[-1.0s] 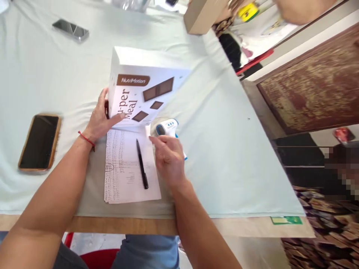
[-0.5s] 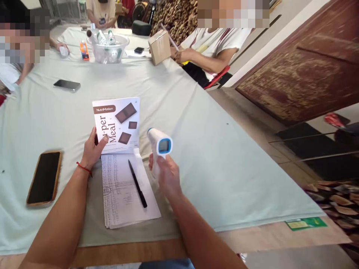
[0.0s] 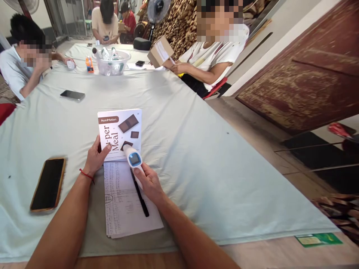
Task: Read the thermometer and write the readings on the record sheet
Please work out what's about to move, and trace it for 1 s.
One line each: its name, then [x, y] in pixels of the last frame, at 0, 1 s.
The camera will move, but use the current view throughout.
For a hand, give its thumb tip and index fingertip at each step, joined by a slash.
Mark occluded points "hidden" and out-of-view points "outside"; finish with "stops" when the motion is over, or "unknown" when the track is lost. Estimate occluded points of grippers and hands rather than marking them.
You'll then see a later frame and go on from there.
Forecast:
white and blue infrared thermometer: [134, 159] [141, 158]
right hand: [134, 167]/[130, 167] [141, 166]/[138, 168]

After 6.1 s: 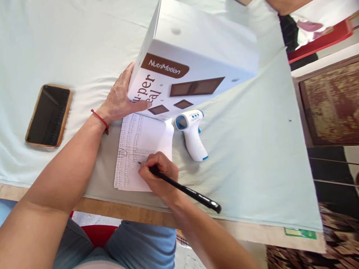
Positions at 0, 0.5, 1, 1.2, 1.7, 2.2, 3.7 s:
white and blue infrared thermometer: [192, 132] [192, 132] [192, 132] [192, 132] [204, 109] [169, 110] [192, 111]
black pen: [179, 187] [183, 188] [182, 150] [176, 151] [176, 151] [176, 151] hidden
white NutriMotion Super Meal box: hidden hidden hidden [166, 64] [157, 59] [161, 60] [164, 65]
right hand: [145, 165]/[152, 170] [145, 164]/[152, 171] [190, 133]/[176, 129] [190, 133]/[177, 123] [207, 127]/[183, 133] [163, 127]/[156, 125] [183, 127]/[181, 122]

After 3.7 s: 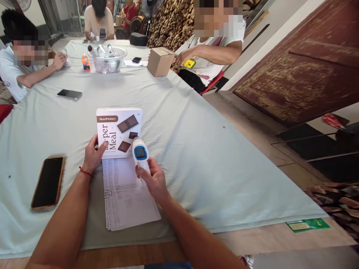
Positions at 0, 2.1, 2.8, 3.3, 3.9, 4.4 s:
white and blue infrared thermometer: [141, 155] [158, 164] stops
black pen: hidden [132, 205] [151, 217] [149, 214] stops
white NutriMotion Super Meal box: [119, 133] hidden [131, 130] stops
right hand: [138, 167]/[140, 162] [134, 213]/[131, 184] [130, 208]/[128, 205] [129, 207]/[128, 208] stops

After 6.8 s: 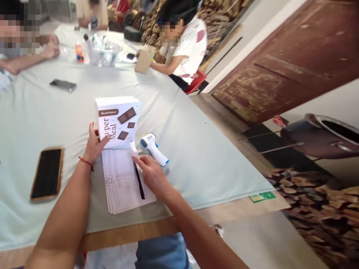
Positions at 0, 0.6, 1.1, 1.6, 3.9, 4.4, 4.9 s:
white and blue infrared thermometer: [153, 148] [134, 137] [131, 138] [131, 138] [145, 158] stops
black pen: [139, 179] [139, 179] [139, 179] [139, 179] [168, 202] [154, 202] [154, 202]
white NutriMotion Super Meal box: hidden [112, 118] [113, 118] [112, 117] [130, 118] [131, 118] [128, 121]
right hand: [143, 165]/[135, 157] [133, 144]/[132, 154] [131, 144]/[126, 148] [132, 145]/[127, 144] [144, 193]/[138, 193] [130, 196]/[131, 197] [131, 197]/[130, 198]

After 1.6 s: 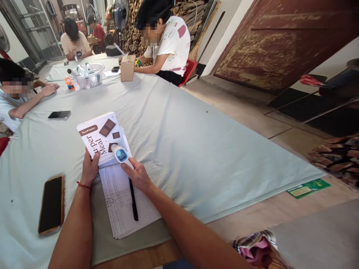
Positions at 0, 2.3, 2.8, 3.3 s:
white and blue infrared thermometer: [121, 156] [139, 173] stops
black pen: [133, 200] [167, 222] [157, 222] [157, 222]
white NutriMotion Super Meal box: [102, 138] [122, 133] [123, 133] [118, 138]
left hand: [98, 151]/[97, 146] [112, 153]/[103, 143] [115, 152]/[103, 142] [120, 165]/[101, 143]
right hand: [122, 163]/[120, 162] [143, 213]/[140, 212] [133, 216]/[135, 217] [134, 217]/[134, 219]

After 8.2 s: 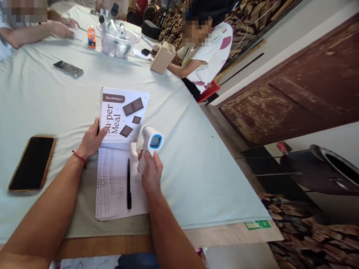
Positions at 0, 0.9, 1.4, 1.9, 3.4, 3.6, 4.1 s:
white and blue infrared thermometer: [150, 144] [183, 143] [150, 147] [147, 163] stops
black pen: [128, 184] [128, 184] [128, 184] [136, 202] [146, 211] stops
white NutriMotion Super Meal box: hidden [118, 113] [125, 119] [132, 123] stops
right hand: [145, 150]/[142, 156] [168, 149]/[162, 151] [146, 153]/[152, 152] [134, 200]/[132, 187] [121, 203]/[121, 204] stops

